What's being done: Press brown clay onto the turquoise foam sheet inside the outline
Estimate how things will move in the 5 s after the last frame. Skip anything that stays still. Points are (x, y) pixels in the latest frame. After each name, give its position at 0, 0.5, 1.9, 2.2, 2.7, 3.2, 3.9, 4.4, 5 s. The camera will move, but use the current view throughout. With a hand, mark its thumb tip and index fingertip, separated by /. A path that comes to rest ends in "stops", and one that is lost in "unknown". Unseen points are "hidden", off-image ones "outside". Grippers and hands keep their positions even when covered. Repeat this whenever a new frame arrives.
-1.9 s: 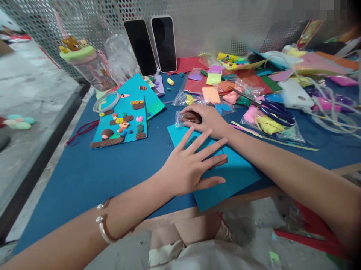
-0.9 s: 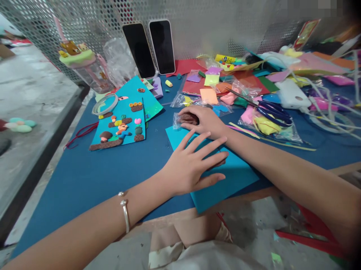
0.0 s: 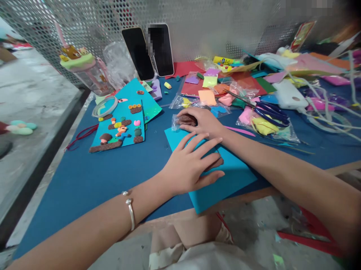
clear plastic bag of brown clay: (185, 121) (185, 115) (203, 110) (214, 115) (217, 116) stops
left hand: (223, 174)/(220, 160) (173, 123)/(177, 120) (203, 159)/(202, 160) (205, 154)/(204, 156) (217, 158)/(216, 155) (216, 157)/(216, 154) (212, 164)/(216, 159) (216, 168)/(218, 158) (217, 165)/(218, 154)
right hand: (181, 127)/(177, 119) (181, 123)/(178, 110) (204, 115)/(197, 109) (222, 119)/(213, 115) (234, 140)/(225, 148) (233, 153)/(219, 159) (231, 153)/(217, 159) (232, 153)/(217, 155) (235, 154)/(220, 156)

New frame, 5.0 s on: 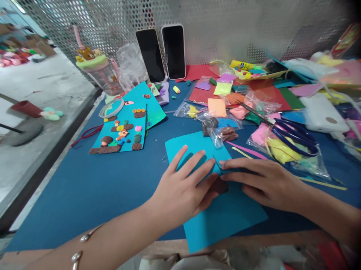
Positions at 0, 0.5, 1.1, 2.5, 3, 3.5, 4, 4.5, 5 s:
left hand: (217, 192)/(219, 178) (218, 197)/(218, 183) (218, 199)/(219, 188) (217, 198)/(217, 188) (217, 198)/(217, 188) (217, 196)/(219, 189) (216, 196)/(219, 189) (217, 196)/(218, 187) (219, 201)/(225, 190)
right hand: (241, 181)/(222, 181) (240, 189)/(221, 183) (239, 188)/(220, 179) (238, 191)/(219, 178) (245, 190)/(223, 178) (242, 187)/(227, 178) (244, 190)/(228, 181) (246, 190)/(230, 184) (249, 197)/(232, 192)

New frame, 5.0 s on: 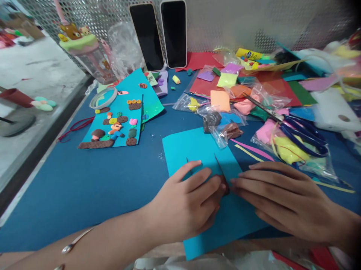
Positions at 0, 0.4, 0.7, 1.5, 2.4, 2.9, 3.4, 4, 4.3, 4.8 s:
turquoise foam sheet with drawn outline: (212, 188) (213, 187) (212, 187) (211, 188) (210, 188) (210, 187) (209, 186) (206, 182) stops
flattened brown clay patch: (222, 186) (225, 188) (224, 189) (221, 191) (216, 192) (214, 191) (214, 191) (210, 187) stops
left hand: (220, 204)/(226, 192) (221, 204)/(229, 189) (222, 208)/(229, 191) (212, 200)/(215, 190) (214, 210)/(211, 187) (209, 219)/(207, 192) (211, 214)/(205, 187) (208, 211)/(208, 183) stops
right hand: (253, 201)/(234, 194) (258, 202)/(236, 196) (256, 200)/(235, 195) (248, 200)/(223, 184) (240, 199)/(217, 180) (238, 202)/(215, 179) (237, 202)/(214, 181) (237, 198)/(213, 180) (235, 197)/(211, 180) (237, 195)/(214, 182)

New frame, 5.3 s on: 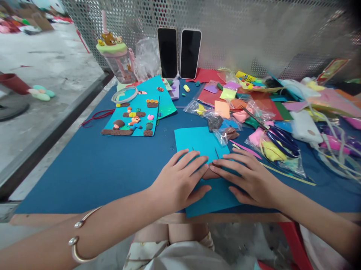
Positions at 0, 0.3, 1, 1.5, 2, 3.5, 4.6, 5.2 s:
turquoise foam sheet with drawn outline: (209, 169) (209, 168) (209, 169) (208, 168) (208, 167) (209, 168) (205, 166) (204, 162)
flattened brown clay patch: (211, 173) (212, 172) (212, 173) (211, 173) (211, 171) (212, 172) (209, 170) (205, 168)
left hand: (210, 187)/(210, 169) (210, 187)/(210, 169) (210, 188)/(210, 170) (210, 186)/(210, 168) (208, 186)/(210, 166) (207, 189)/(212, 176) (205, 181)/(207, 168) (201, 175)/(207, 161)

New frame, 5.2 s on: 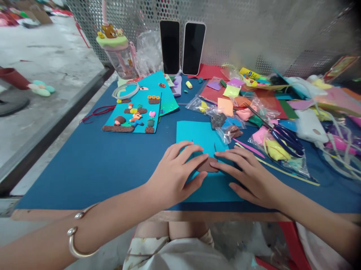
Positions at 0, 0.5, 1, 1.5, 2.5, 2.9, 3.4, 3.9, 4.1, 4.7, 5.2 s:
clear plastic bag of brown clay: (231, 133) (231, 133) (231, 133) (230, 133) (220, 139) (218, 138) (219, 138) (219, 138) (220, 137) (219, 139) (230, 143)
left hand: (203, 173)/(209, 159) (206, 181)/(212, 173) (204, 177)/(211, 170) (198, 163)/(203, 165) (198, 173)/(213, 164) (199, 170)/(213, 156) (205, 173)/(215, 160) (206, 173)/(213, 156) (204, 176)/(215, 157) (203, 171)/(211, 159) (221, 138)/(225, 137)
right hand: (230, 182)/(212, 164) (222, 173)/(205, 161) (221, 174)/(206, 160) (225, 144)/(220, 126) (216, 144)/(214, 134) (216, 145)/(213, 135) (217, 144)/(213, 134) (218, 144)/(214, 133) (218, 144)/(214, 132) (218, 144)/(214, 134) (222, 148)/(219, 133)

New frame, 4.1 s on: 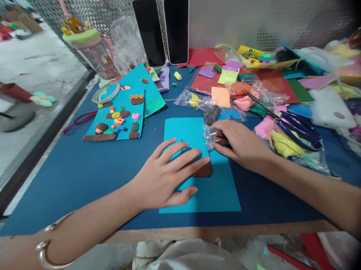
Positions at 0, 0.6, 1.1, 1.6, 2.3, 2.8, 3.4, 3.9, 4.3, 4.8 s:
clear plastic bag of brown clay: (214, 137) (213, 138) (223, 147) (220, 147) (220, 135) (217, 133) (216, 133) stops
flattened brown clay patch: (201, 170) (200, 170) (195, 174) stops
small pinch of brown clay: hidden hidden hidden (211, 145) (185, 164) (183, 162) stops
left hand: (196, 187)/(208, 162) (194, 182)/(204, 164) (211, 142)/(217, 140) (208, 144)/(209, 146) (177, 169)/(187, 162) (177, 175)/(185, 162) (176, 179)/(186, 167) (172, 181)/(183, 169) (175, 182)/(188, 171) (177, 182)/(185, 167)
right hand: (213, 144)/(208, 131) (213, 144)/(208, 132) (216, 150)/(210, 134) (218, 151)/(208, 133) (216, 142)/(211, 123) (221, 139)/(211, 125) stops

